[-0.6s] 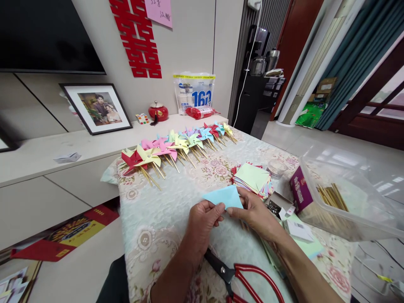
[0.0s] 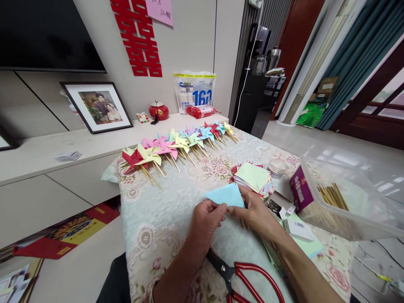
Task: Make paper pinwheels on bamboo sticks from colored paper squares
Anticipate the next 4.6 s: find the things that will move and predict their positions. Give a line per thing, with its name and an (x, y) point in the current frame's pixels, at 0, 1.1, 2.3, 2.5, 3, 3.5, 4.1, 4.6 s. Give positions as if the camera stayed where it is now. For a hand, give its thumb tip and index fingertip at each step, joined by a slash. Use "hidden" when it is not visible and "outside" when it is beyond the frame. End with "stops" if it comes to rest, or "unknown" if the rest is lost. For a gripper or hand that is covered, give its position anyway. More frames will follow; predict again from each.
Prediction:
light blue folded paper: (227, 195) (218, 192) (225, 206) (226, 205) (228, 205) (228, 211) stops
left hand: (228, 204)/(225, 211) (220, 199)/(217, 203) (226, 203)/(221, 204) (226, 204)/(223, 202) (228, 207)/(225, 204) (226, 207)/(222, 210) (224, 202)/(222, 199) (223, 209)/(224, 193)
right hand: (228, 209)/(228, 197) (226, 208)/(221, 192) (230, 204)/(229, 199) (231, 202)/(230, 198) (230, 204)/(228, 196) (231, 205)/(230, 202) (234, 206)/(226, 203) (230, 201)/(227, 199)

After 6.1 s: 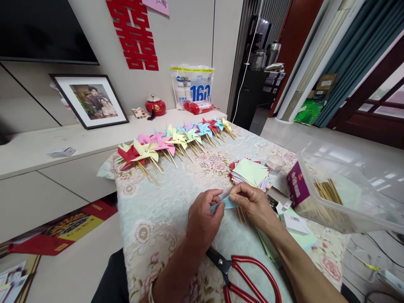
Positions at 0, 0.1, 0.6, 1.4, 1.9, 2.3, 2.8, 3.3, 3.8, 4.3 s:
light blue folded paper: (226, 204) (227, 204) (223, 204) (217, 213) (213, 214) (213, 216) (215, 213) (211, 206) (211, 211) (215, 291)
left hand: (220, 203)/(222, 194) (221, 203)/(223, 200) (218, 201)/(221, 200) (214, 222)/(213, 221) (211, 221)/(210, 220) (210, 222)/(210, 220) (212, 221)/(209, 218) (199, 187)/(200, 188) (211, 217)/(207, 219) (212, 299)/(206, 301)
right hand: (229, 195)/(231, 201) (229, 196)/(231, 202) (227, 197)/(227, 202) (229, 202)/(225, 205) (222, 219)/(217, 222) (224, 220)/(217, 222) (222, 218)/(214, 206) (221, 211)/(216, 202) (221, 221)/(218, 207) outside/(238, 279)

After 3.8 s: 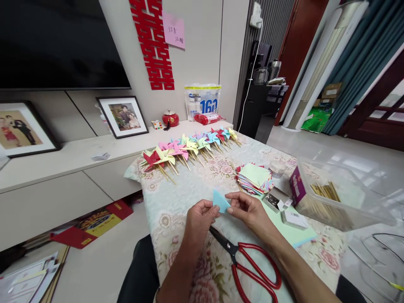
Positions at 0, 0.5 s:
light blue folded paper: (220, 201) (225, 255)
left hand: (221, 206)/(217, 208) (223, 258)/(218, 264)
right hand: (228, 208)/(226, 199) (250, 271)/(242, 249)

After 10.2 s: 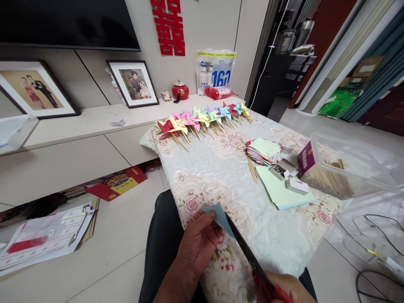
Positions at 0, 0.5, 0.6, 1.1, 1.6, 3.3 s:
light blue folded paper: (220, 217) (221, 215) (221, 216) (235, 226) (242, 225) (226, 202)
red-handled scissors: hidden hidden hidden (277, 224) (273, 207) hidden
left hand: (218, 212)/(215, 208) (218, 213)/(215, 211) (218, 211)/(216, 211) (234, 240)/(240, 234) (225, 232)/(234, 218) (223, 200)/(221, 199)

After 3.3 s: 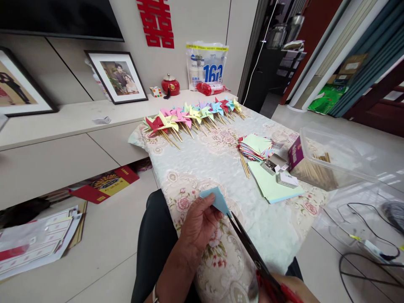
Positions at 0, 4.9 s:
left hand: (215, 198)/(213, 197) (205, 202)/(202, 196)

